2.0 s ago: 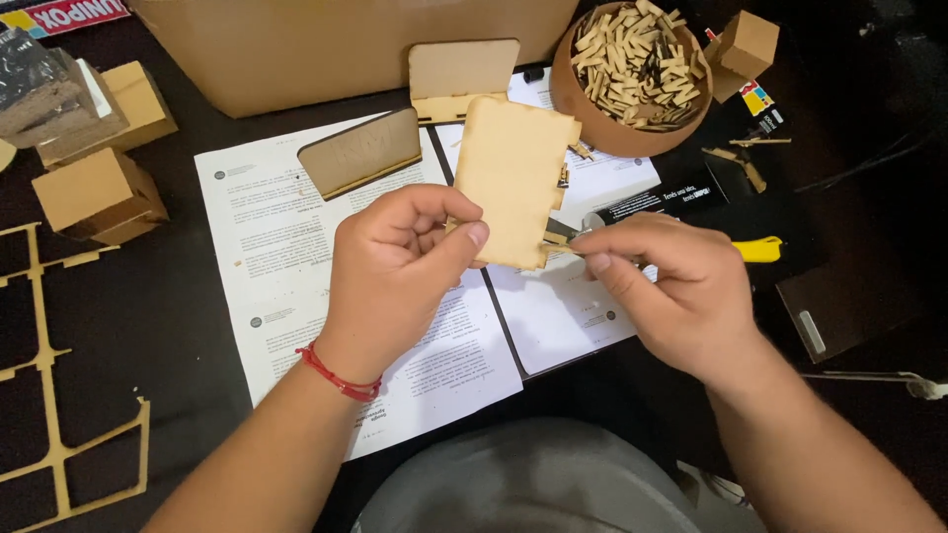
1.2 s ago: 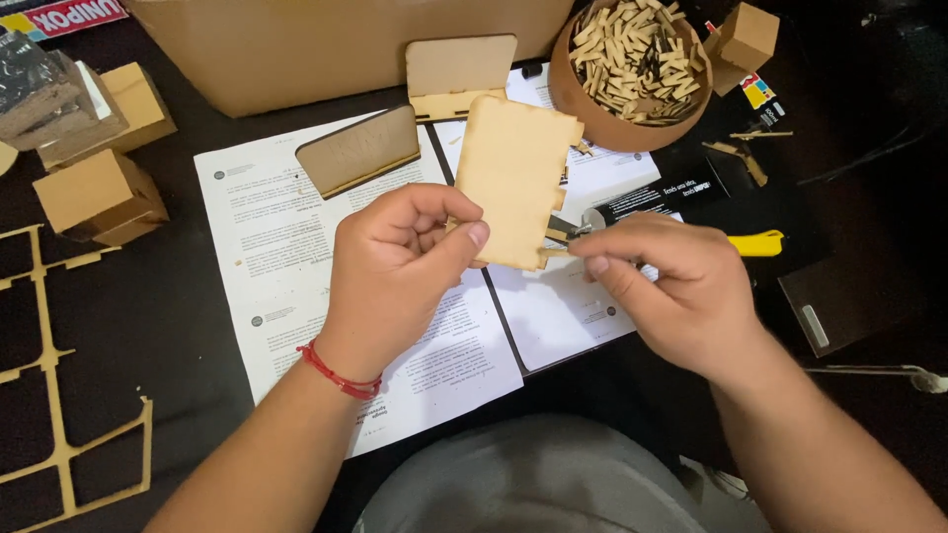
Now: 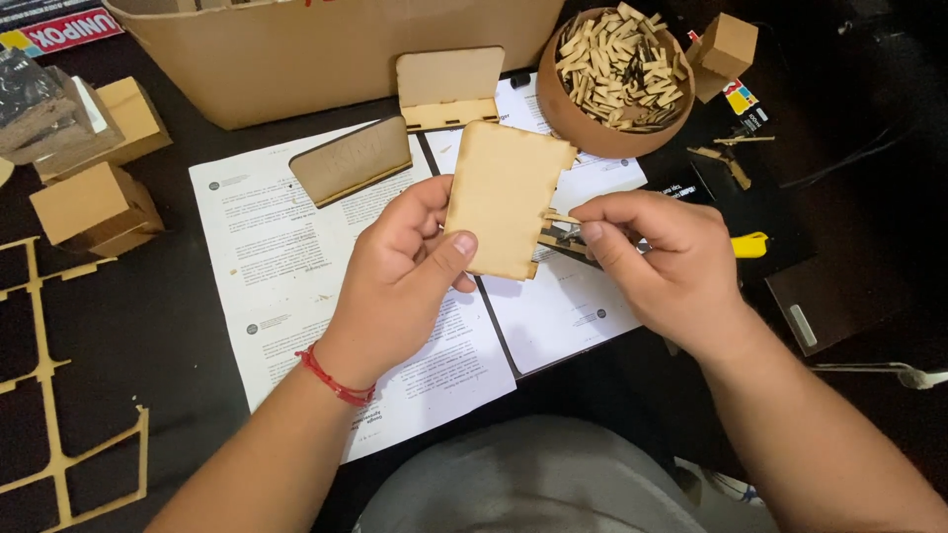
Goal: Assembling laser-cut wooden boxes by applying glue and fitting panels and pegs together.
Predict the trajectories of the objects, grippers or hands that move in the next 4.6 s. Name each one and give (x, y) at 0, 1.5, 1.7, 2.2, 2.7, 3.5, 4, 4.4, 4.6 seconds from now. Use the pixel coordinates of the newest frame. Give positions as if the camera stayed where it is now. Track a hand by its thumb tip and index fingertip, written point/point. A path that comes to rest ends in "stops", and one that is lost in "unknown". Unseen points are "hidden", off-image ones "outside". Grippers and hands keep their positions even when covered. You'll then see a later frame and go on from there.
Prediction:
tabbed wooden panel with number and QR code: (504, 200) (505, 204) (508, 209) (506, 204) (507, 204) (509, 207) (510, 208) (470, 175) (458, 166)
thin wooden glue stick: (564, 218) (584, 216) (574, 218) (568, 217) (566, 220) (559, 234) (569, 230) (643, 194) (605, 204)
left hand: (467, 239)/(475, 186) (467, 237)/(478, 200) (474, 240)/(489, 201) (474, 242)/(476, 196) (474, 243)/(477, 198) (476, 245)/(480, 200) (476, 244)/(481, 200) (448, 218)/(439, 175) (440, 211)/(433, 169)
right hand: (590, 224)/(580, 220) (608, 223)/(598, 214) (595, 228)/(582, 218) (606, 217)/(590, 213) (594, 223)/(585, 220) (589, 228)/(576, 238) (593, 226)/(588, 237) (650, 210)/(641, 199) (626, 208)/(619, 200)

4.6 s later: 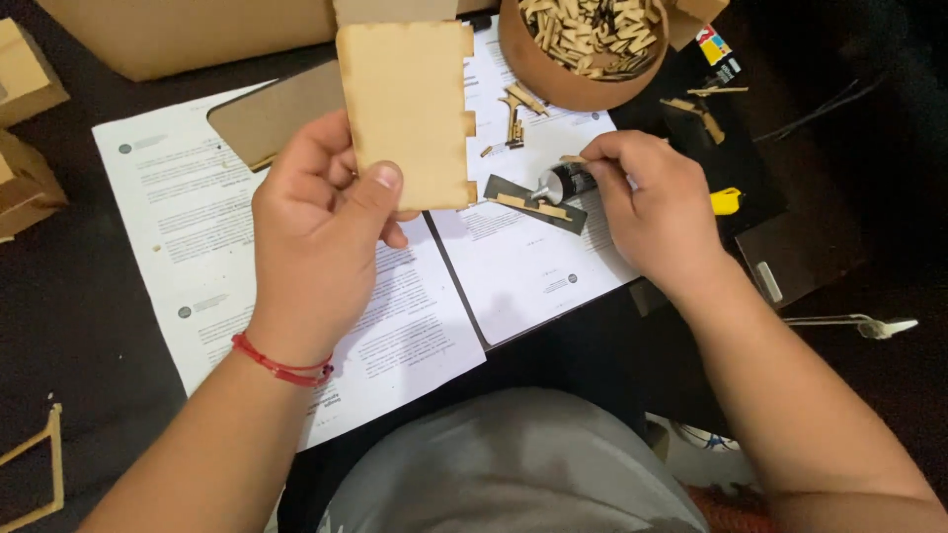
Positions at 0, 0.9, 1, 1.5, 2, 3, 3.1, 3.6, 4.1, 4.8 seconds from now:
tabbed wooden panel with number and QR code: (407, 116) (410, 130) (407, 130) (408, 133) (410, 135) (469, 171) (470, 175) (470, 176) (478, 183) (479, 182)
thin wooden glue stick: (575, 160) (551, 212) (547, 208) (539, 206) (532, 211) (567, 145) (568, 142) (554, 149) (573, 136) (573, 140)
left hand: (389, 169)/(380, 120) (385, 166)/(376, 113) (385, 162)/(376, 112) (385, 168)/(375, 110) (387, 166)/(374, 111) (424, 207)/(448, 162) (425, 207)/(449, 162) (427, 210)/(450, 163) stops
right hand: (597, 164)/(589, 156) (571, 239)/(565, 223) (566, 232)/(561, 222) (551, 228)/(552, 234) (549, 234)/(546, 239) (592, 167)/(586, 153) (593, 163)/(586, 152) (577, 165)/(574, 158) (600, 141)/(597, 136) (596, 148)/(596, 144)

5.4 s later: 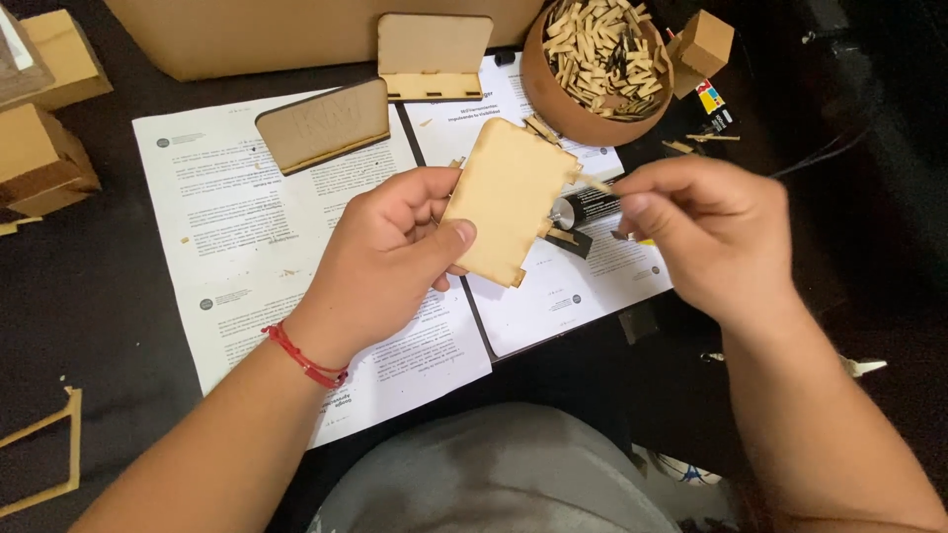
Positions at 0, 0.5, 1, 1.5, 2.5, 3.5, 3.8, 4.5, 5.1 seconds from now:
tabbed wooden panel with number and QR code: (508, 200) (512, 211) (513, 220) (513, 230) (467, 155) (468, 160) (471, 159) (484, 186) (477, 200)
thin wooden glue stick: (595, 185) (600, 187) (577, 202) (576, 229) (589, 170) (552, 234) (549, 233) (664, 158) (537, 176)
left hand: (465, 228)/(481, 180) (467, 222)/(498, 200) (475, 227)/(513, 208) (479, 238)/(510, 214) (436, 188)/(454, 155) (434, 190)/(456, 155) (433, 190)/(455, 157) (446, 208)/(470, 185) (447, 214)/(474, 191)
right hand: (628, 193)/(623, 189) (627, 204)/(626, 194) (598, 216)/(592, 216) (601, 236)/(592, 228) (609, 192)/(606, 176) (573, 262)/(564, 256) (571, 261)/(561, 252) (674, 178)/(692, 167) (563, 196)/(563, 197)

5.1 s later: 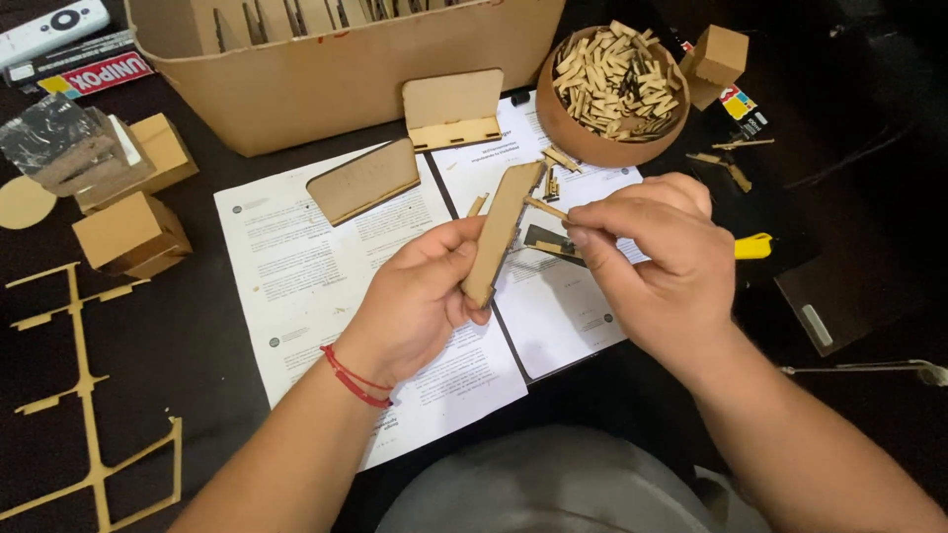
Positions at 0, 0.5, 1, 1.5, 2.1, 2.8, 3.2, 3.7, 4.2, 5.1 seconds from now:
thin wooden glue stick: (548, 209) (561, 205) (552, 221) (562, 207) (538, 272) (510, 297) (529, 282) (515, 302) (518, 309) (517, 316)
right hand: (574, 225)/(574, 225) (593, 221)/(592, 223) (581, 233)/(580, 229) (593, 218)/(589, 227) (567, 273)/(565, 281) (539, 307)/(533, 305) (554, 289)/(545, 284) (546, 310)/(530, 314) (541, 315)/(525, 333) (531, 325)/(531, 322)

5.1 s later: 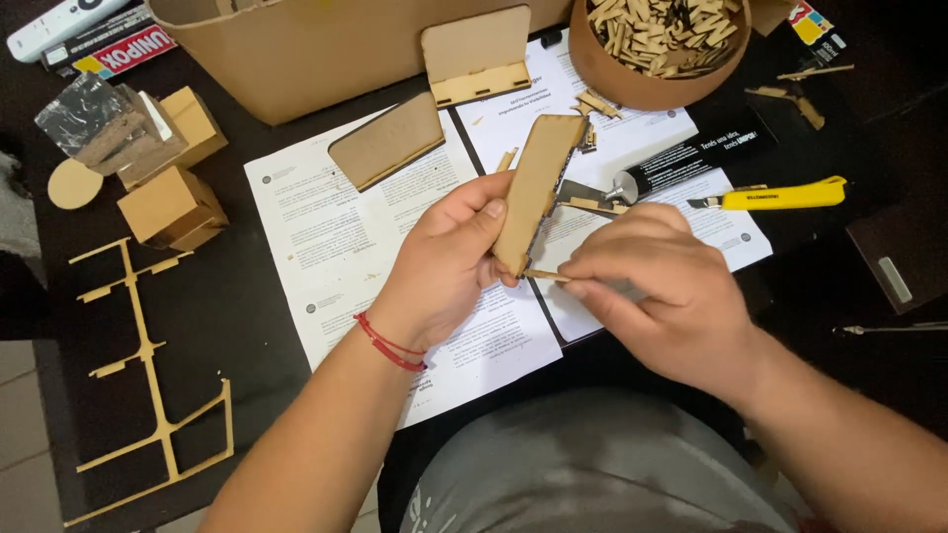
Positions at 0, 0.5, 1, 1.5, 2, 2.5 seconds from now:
tabbed wooden panel with number and QR code: (538, 192) (542, 198) (545, 209) (547, 214) (544, 225) (436, 221)
thin wooden glue stick: (548, 275) (615, 191) (618, 194) (623, 157) (715, 128) (651, 227)
left hand: (501, 205)/(527, 180) (508, 208)/(536, 185) (516, 210)/(545, 190) (518, 215)/(548, 193) (520, 221)/(548, 196) (394, 216)/(484, 254)
right hand: (563, 285)/(564, 281) (638, 207)/(642, 201) (643, 201)/(644, 201) (653, 165)/(639, 176) (723, 153)/(718, 145) (656, 239)/(649, 235)

